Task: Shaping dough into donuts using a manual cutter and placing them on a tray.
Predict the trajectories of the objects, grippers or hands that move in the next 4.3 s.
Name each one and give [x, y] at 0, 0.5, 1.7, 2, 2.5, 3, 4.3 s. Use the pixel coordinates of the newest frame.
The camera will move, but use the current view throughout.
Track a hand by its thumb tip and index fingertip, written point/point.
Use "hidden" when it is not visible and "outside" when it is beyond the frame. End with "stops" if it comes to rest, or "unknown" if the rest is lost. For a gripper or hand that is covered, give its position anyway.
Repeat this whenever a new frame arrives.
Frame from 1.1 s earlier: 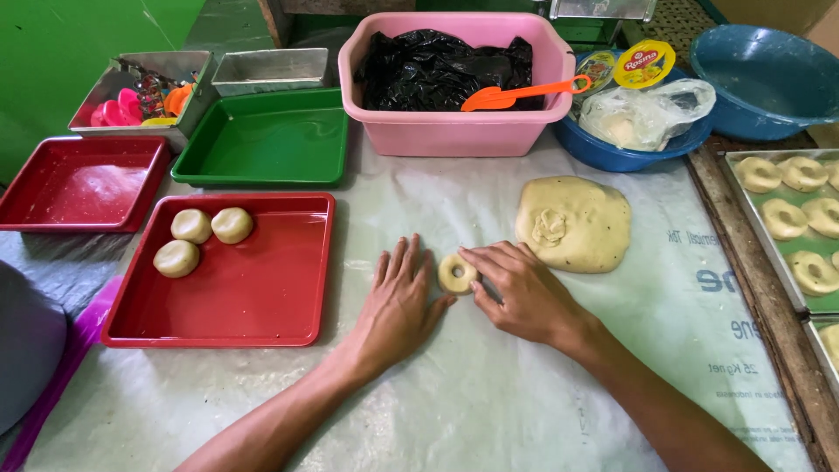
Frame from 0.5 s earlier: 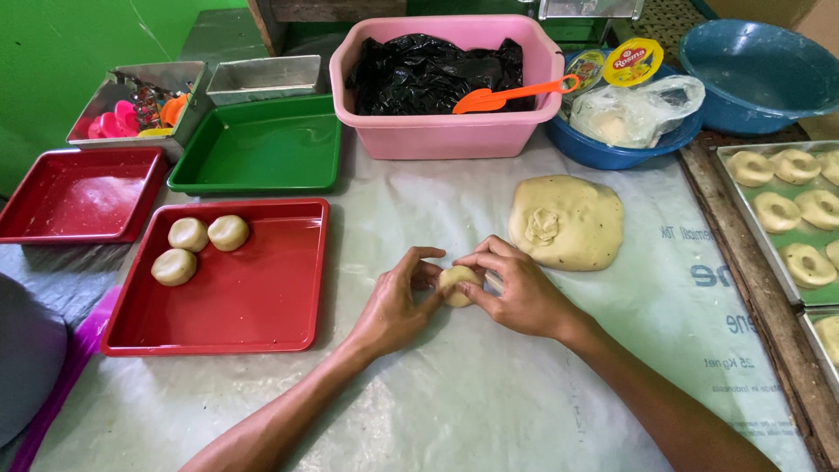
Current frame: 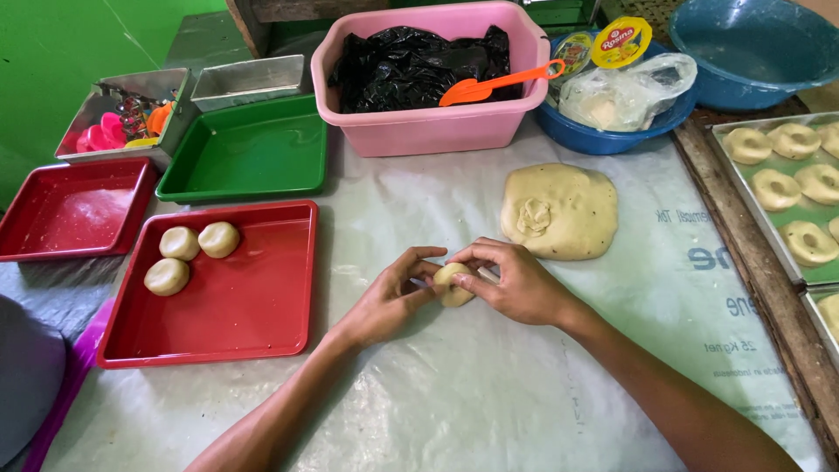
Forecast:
ring-shaped dough donut: [452, 283] [452, 287] [447, 262] [445, 271] [452, 263] [453, 261] [522, 214]
small white tube cutter: [490, 274] [489, 278] [490, 325] stops
left hand: [437, 293]/[444, 253] [445, 291]/[453, 263] [430, 274]/[435, 232] [426, 272]/[436, 238] [438, 278]/[442, 258] [445, 282]/[440, 250] [490, 247]/[489, 208]
right hand: [455, 282]/[451, 268] [454, 287]/[450, 270] [471, 257]/[452, 246] [468, 262]/[445, 260] [462, 258]/[452, 249] [463, 253]/[450, 248] [535, 206]/[524, 189]

